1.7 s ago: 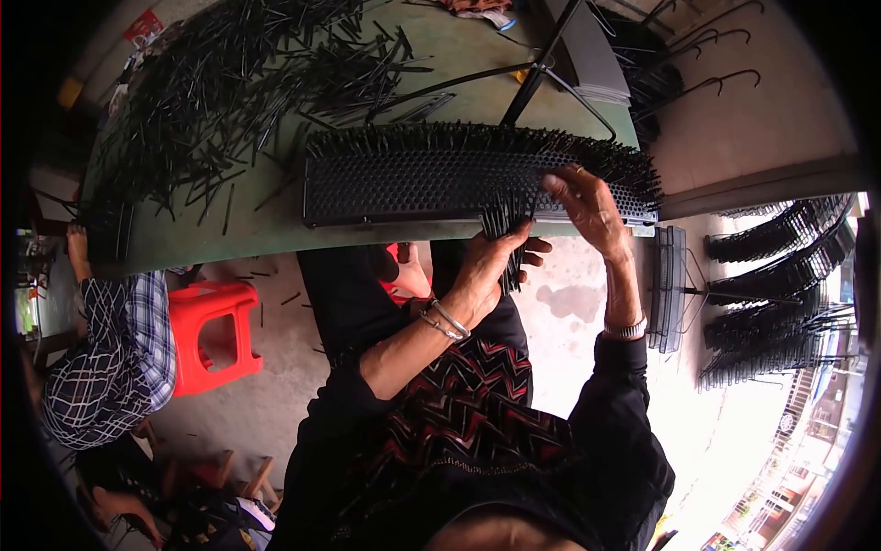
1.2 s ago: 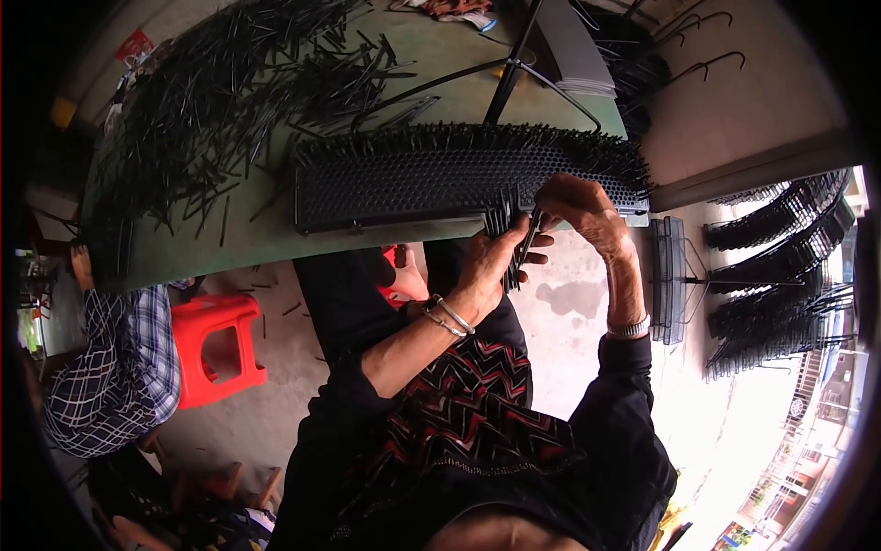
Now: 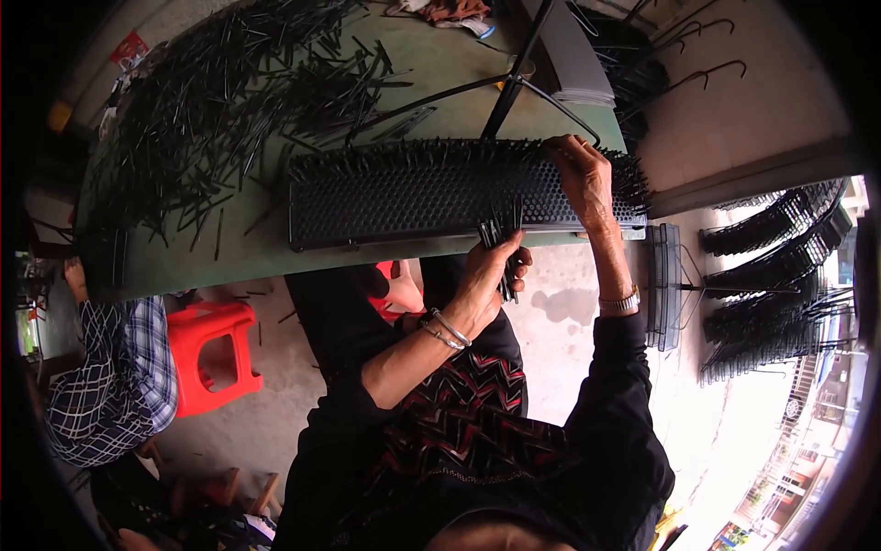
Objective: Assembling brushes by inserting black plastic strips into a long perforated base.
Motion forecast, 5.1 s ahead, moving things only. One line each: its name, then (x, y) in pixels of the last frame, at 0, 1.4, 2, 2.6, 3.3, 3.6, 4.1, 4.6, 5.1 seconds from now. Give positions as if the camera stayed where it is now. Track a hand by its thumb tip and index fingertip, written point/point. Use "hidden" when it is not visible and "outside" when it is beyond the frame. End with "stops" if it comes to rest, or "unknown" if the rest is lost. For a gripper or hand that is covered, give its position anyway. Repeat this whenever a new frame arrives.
bundle of black plastic strips: (504, 245) (507, 246) (515, 259) (513, 255) (514, 249) stops
left hand: (520, 230)/(525, 240) (532, 230)/(536, 235) (529, 232)/(538, 240) stops
right hand: (553, 152)/(550, 142) (545, 209)/(539, 205) (599, 151)/(597, 145) (592, 149)/(592, 141) (571, 154)/(568, 142) (565, 156)/(561, 140) (547, 205)/(546, 202) (558, 200)/(554, 198) (583, 187)/(579, 187)

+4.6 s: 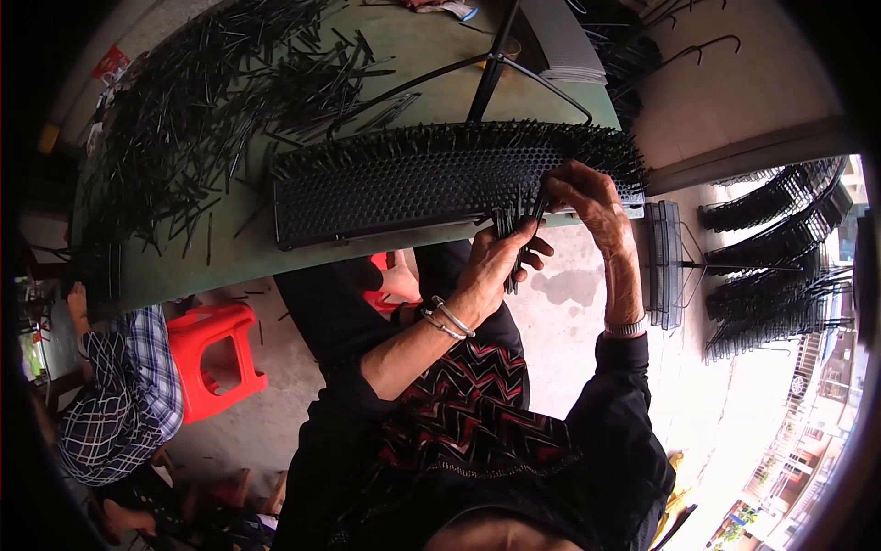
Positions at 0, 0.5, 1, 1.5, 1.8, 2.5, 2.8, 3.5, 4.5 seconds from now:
left hand: (534, 221)/(542, 228) (529, 217)/(535, 228) (535, 224)/(548, 226) (529, 221)/(543, 223) (525, 221)/(535, 227) (547, 232)/(556, 233) (544, 229)/(552, 230) (530, 223)/(540, 229) (539, 241)/(546, 242)
right hand: (550, 183)/(547, 181) (577, 169)/(572, 168) (593, 125)/(588, 118) (577, 133)/(575, 124) (572, 139)/(568, 126) (552, 208)/(545, 199) (564, 202)/(554, 197) (610, 150)/(606, 141) (550, 211)/(546, 214)

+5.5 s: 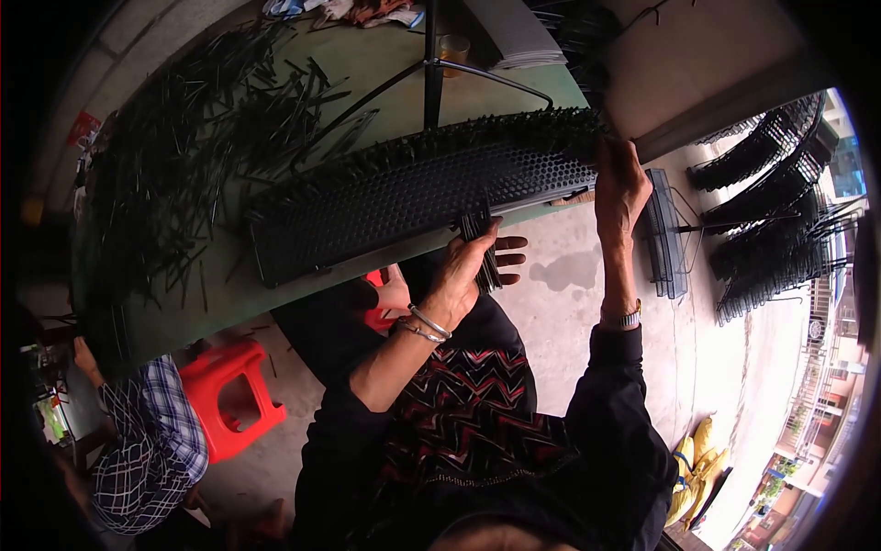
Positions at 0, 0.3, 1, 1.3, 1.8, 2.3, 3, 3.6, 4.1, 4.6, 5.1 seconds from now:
left hand: (496, 221)/(507, 222) (497, 225)/(507, 229) (507, 224)/(517, 230) (514, 229)/(521, 235) (513, 229)/(527, 241) (510, 223)/(523, 231) (507, 224)/(519, 230) (504, 220)/(516, 227) stops
right hand: (602, 144)/(602, 142) (598, 136)/(600, 132) (558, 157)/(565, 143) (522, 201)/(521, 203) (524, 218)/(525, 221) (587, 141)/(587, 140) (564, 134)/(565, 130) (543, 128)/(544, 127) (539, 128)/(540, 118) (542, 135)/(541, 123) (523, 170)/(523, 161)

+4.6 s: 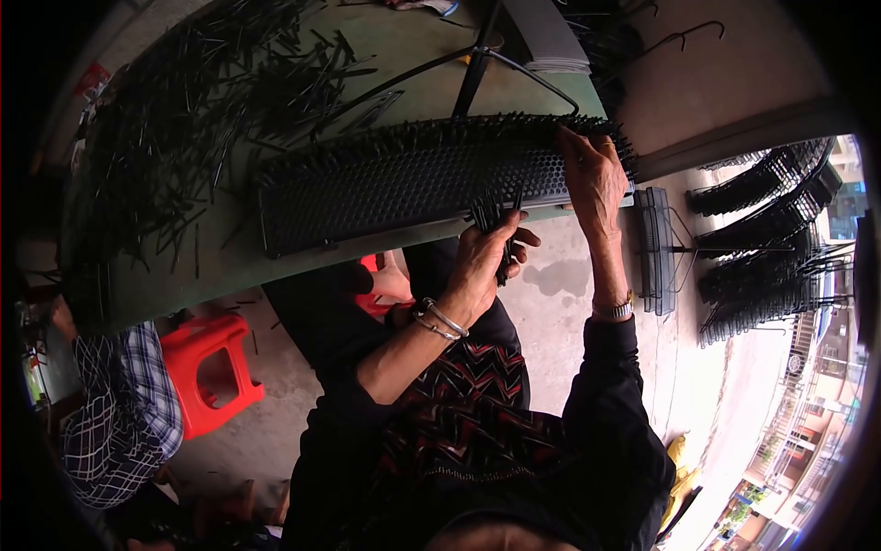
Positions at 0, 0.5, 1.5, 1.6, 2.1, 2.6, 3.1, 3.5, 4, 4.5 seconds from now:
left hand: (516, 211)/(525, 223) (520, 217)/(528, 225) (518, 214)/(530, 219) (516, 215)/(528, 220) (517, 219)/(530, 226) (526, 220)/(533, 226) (534, 223)/(538, 233) (535, 227)/(546, 231) (532, 229)/(544, 240) (534, 239)/(539, 250)
right hand: (568, 140)/(567, 128) (546, 170)/(545, 162) (611, 146)/(618, 146) (609, 143)/(615, 144) (604, 145)/(605, 146) (584, 140)/(584, 136) (583, 138)/(587, 138) (580, 142)/(586, 137) (536, 201)/(530, 211) (545, 208)/(537, 216)

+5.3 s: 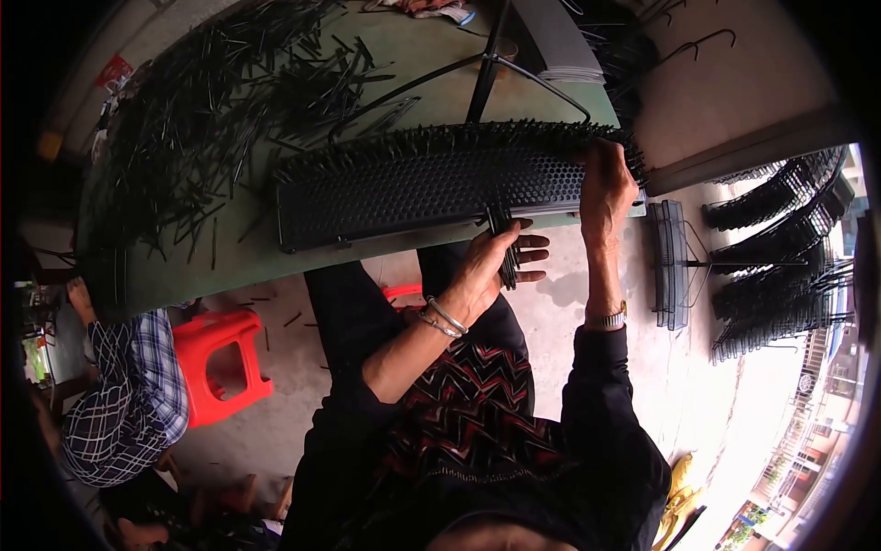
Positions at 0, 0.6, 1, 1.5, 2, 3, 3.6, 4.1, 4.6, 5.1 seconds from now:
right hand: (598, 149)/(595, 142) (590, 141)/(590, 137) (568, 141)/(566, 134) (566, 146)/(577, 128) (541, 203)/(538, 200) (604, 159)/(605, 153) (584, 152)/(583, 143) (545, 199)/(544, 189) (616, 162)/(619, 156) (610, 158)/(611, 148)

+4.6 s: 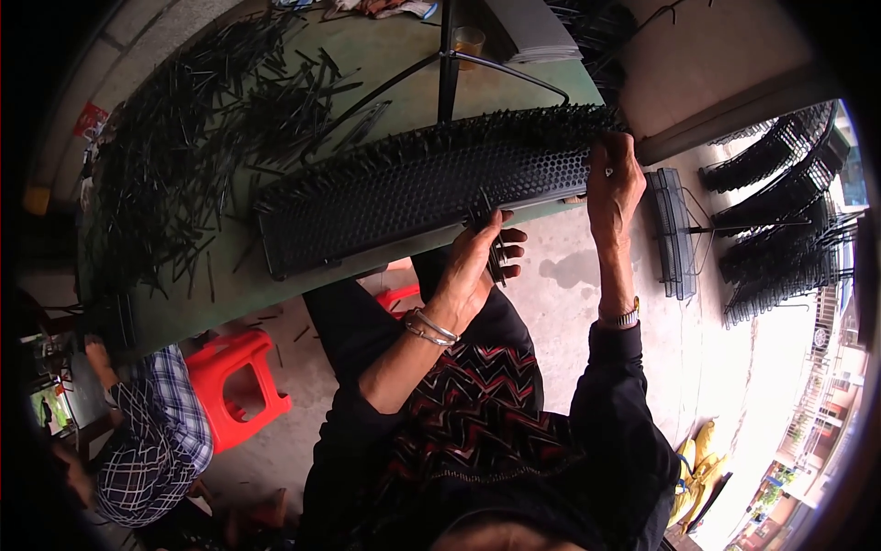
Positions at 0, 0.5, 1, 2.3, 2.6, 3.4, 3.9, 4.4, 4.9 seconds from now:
bundle of black plastic strips: (489, 240) (488, 234) (502, 223) (473, 222) (493, 232) (485, 229) (484, 224) (485, 228) (505, 232)
left hand: (497, 210)/(512, 220) (503, 219)/(519, 225) (518, 220)/(535, 235) (486, 199)/(510, 221) (511, 219)/(519, 236) (495, 221)/(512, 234) (494, 221)/(511, 235) (497, 217)/(518, 231) (513, 230)/(541, 249)
right hand: (600, 143)/(603, 137) (593, 140)/(592, 129) (569, 139)/(573, 131) (570, 156)/(569, 158) (579, 125)/(582, 119) (561, 119)/(566, 115) (542, 122)/(546, 118) (540, 130)/(545, 117) (522, 211)/(515, 206)

